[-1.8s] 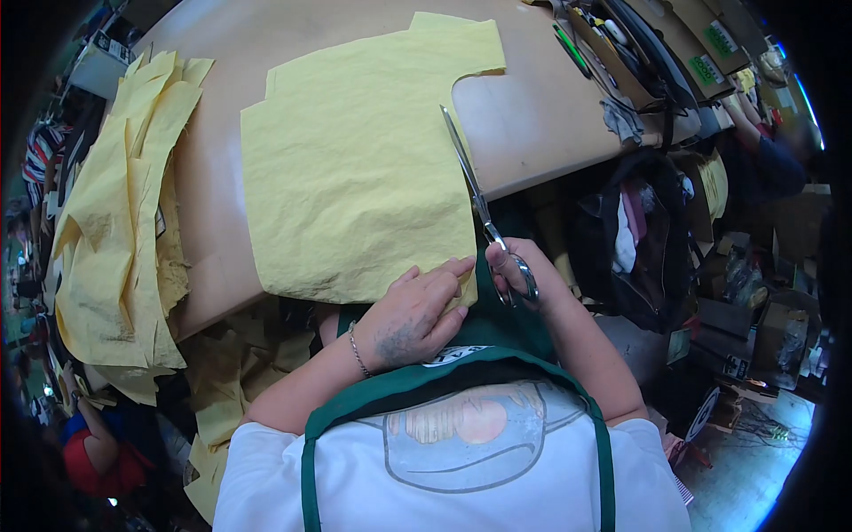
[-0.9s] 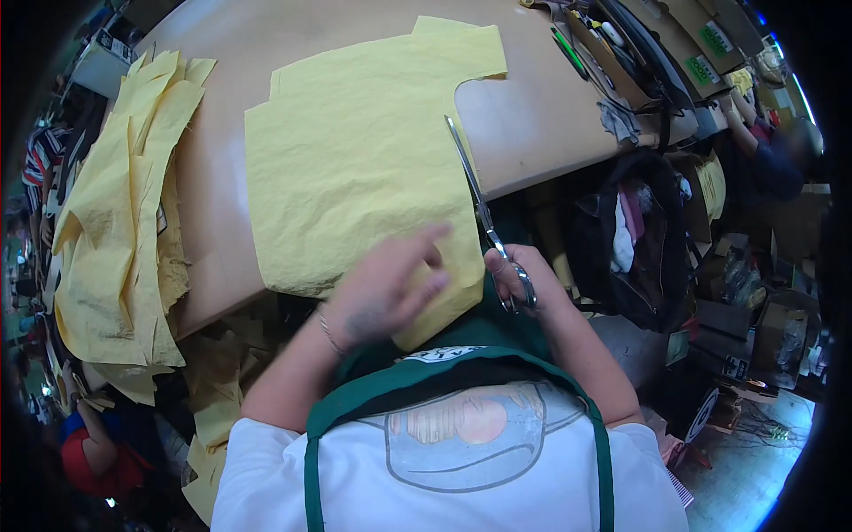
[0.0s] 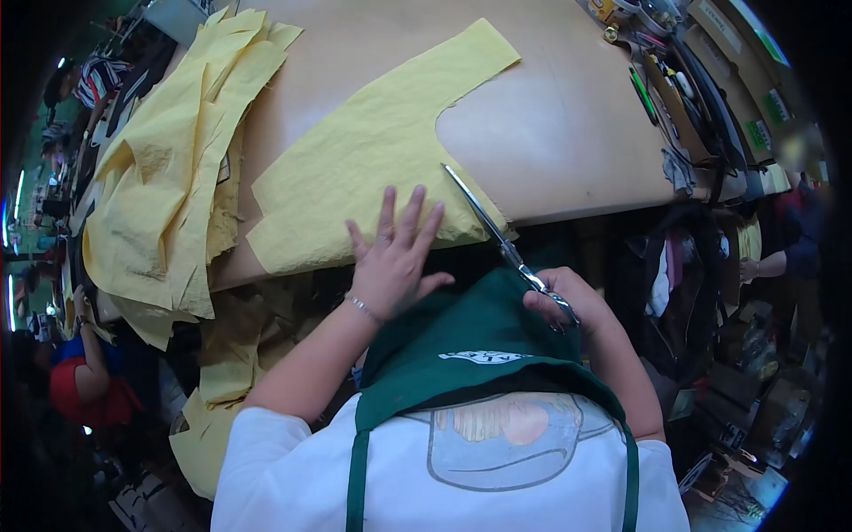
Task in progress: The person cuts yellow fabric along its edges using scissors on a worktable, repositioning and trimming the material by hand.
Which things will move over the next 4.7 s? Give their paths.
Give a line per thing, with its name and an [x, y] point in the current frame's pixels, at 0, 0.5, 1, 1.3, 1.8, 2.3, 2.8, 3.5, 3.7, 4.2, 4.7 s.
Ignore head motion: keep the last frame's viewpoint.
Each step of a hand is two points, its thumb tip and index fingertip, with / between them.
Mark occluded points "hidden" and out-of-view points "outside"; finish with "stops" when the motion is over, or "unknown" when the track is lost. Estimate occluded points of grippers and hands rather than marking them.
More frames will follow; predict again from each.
yellow fabric piece: [379, 166] [380, 173] [386, 179] [389, 183] [394, 185] [403, 190] [416, 193] [436, 198] [436, 198] [445, 199] [460, 197]
large metal scissors: [510, 250] [502, 254] [500, 246] [500, 248] [509, 256] [519, 268] [526, 269] [539, 284] [541, 281] [542, 281] [548, 286]
left hand: [441, 276]/[435, 207] [419, 253]/[458, 220] unknown
right hand: [519, 302]/[540, 309] [528, 294]/[531, 313] [527, 285]/[534, 302] [525, 294]/[533, 302] [515, 304]/[532, 310] [518, 310]/[540, 315] [525, 313]/[543, 319] [543, 301]/[539, 309] [545, 298]/[543, 306] [540, 303]/[544, 308] [533, 307]/[545, 311]

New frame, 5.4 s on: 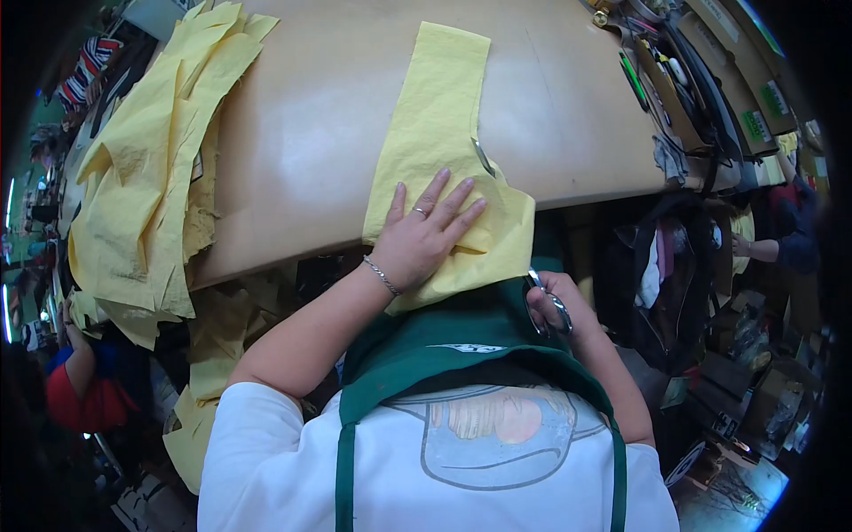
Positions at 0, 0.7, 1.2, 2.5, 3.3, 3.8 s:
yellow fabric piece: [437, 166] [441, 171] [445, 175] [457, 192] [467, 199] [478, 213]
large metal scissors: [535, 278] [532, 260] [524, 248] [537, 270] [514, 197] [511, 189]
right hand: [532, 295]/[534, 306] [538, 276]/[532, 292] [534, 292]/[529, 298] [543, 301]/[533, 305] [533, 310]/[538, 310] [528, 297]/[531, 302]

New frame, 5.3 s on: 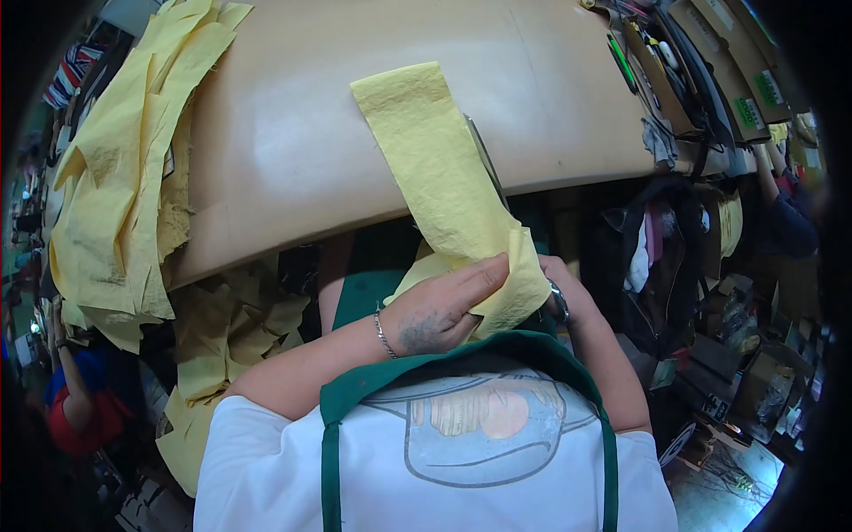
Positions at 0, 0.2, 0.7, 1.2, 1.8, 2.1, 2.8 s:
large metal scissors: [498, 186] [499, 191] [505, 199] [511, 216] [513, 224] [515, 226] [517, 212]
left hand: [464, 314]/[514, 259] [464, 314]/[516, 259] [465, 315]/[520, 265] [466, 331]/[515, 292] [467, 327]/[522, 287] [466, 325]/[521, 288] [482, 328]/[523, 296]
right hand: [509, 277]/[510, 278] [510, 280]/[513, 283] [515, 287]/[515, 288] [510, 271]/[506, 273] [514, 281]/[516, 283] [517, 281]/[521, 286] [543, 256]/[529, 263]

